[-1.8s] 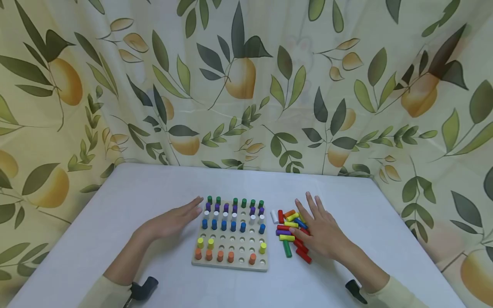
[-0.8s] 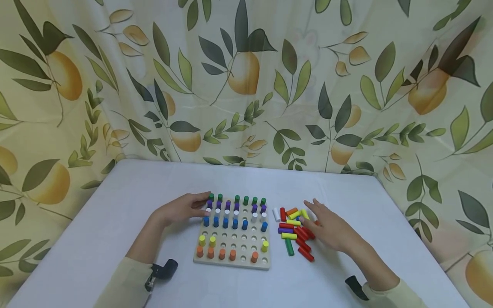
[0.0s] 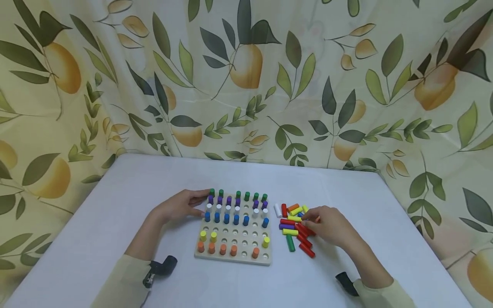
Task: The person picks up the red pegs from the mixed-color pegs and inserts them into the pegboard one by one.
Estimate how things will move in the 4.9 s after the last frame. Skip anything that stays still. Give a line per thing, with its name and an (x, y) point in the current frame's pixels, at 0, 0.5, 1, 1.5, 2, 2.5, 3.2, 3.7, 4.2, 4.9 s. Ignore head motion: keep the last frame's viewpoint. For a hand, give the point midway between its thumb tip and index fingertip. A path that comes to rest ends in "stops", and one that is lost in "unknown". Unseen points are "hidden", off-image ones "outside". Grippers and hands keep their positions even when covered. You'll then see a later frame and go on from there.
red wooden peg: (307, 227) (308, 227) (307, 227) (308, 222) (305, 225) (304, 219) (300, 214) (293, 208) (285, 206) (270, 208)
right hand: (310, 223) (314, 225) (316, 227) (314, 226) (312, 227) (308, 221) (304, 214) (297, 208) (291, 205) (276, 207)

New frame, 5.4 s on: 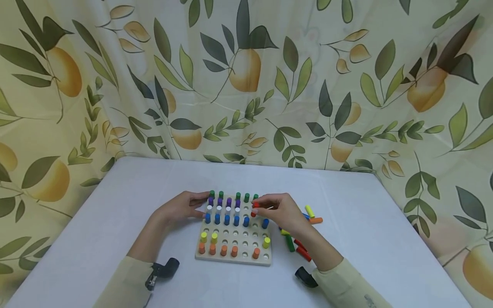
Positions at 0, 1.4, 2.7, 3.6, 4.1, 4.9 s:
red wooden peg: (255, 209) (221, 216) (208, 224) stops
right hand: (261, 207) (228, 215) (214, 223) stops

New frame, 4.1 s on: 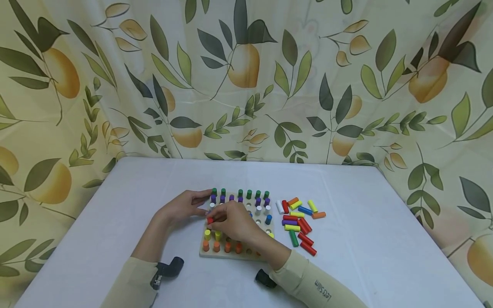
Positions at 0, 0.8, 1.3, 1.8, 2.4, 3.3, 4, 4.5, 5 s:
right hand: (216, 223) (216, 223) (216, 224) (216, 224) (221, 221) (241, 215) (264, 211) (283, 211) (294, 212)

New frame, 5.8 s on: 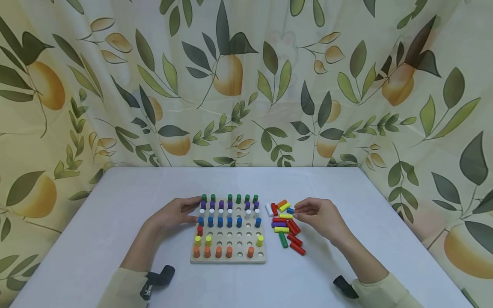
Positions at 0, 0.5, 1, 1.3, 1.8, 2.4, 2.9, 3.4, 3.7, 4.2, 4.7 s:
red wooden peg: (294, 227) (294, 227) (294, 227) (294, 227) (294, 227) (294, 227) (295, 227) (294, 227) (293, 224) (294, 218) (296, 214)
right hand: (303, 211) (305, 212) (303, 214) (303, 217) (302, 219) (302, 221) (302, 221) (302, 224) (301, 224) (300, 219) (301, 213)

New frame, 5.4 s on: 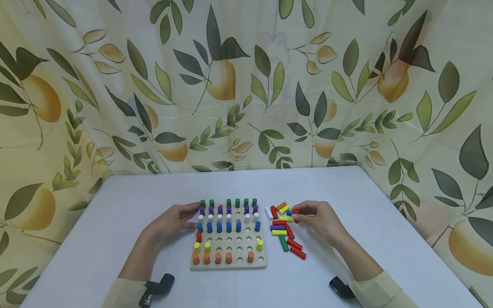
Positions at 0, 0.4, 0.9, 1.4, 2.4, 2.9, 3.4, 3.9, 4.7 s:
red wooden peg: (296, 215) (295, 215) (294, 213) (288, 208) (274, 206) (270, 207) (263, 208) (260, 208) (250, 212)
right hand: (301, 213) (300, 212) (300, 211) (294, 205) (280, 205) (275, 206) (269, 206) (266, 207) (256, 212)

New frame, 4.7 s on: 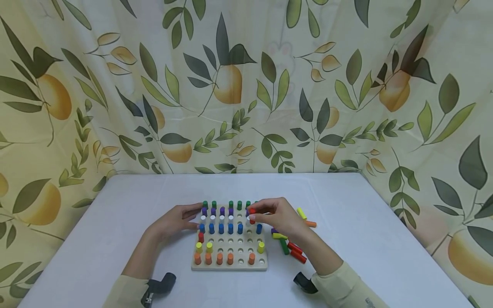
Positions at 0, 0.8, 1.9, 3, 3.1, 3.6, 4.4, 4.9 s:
red wooden peg: (252, 214) (243, 219) (230, 225) (216, 230) (216, 231) (213, 232) stops
right hand: (258, 213) (250, 217) (235, 223) (223, 229) (222, 230) (218, 233) stops

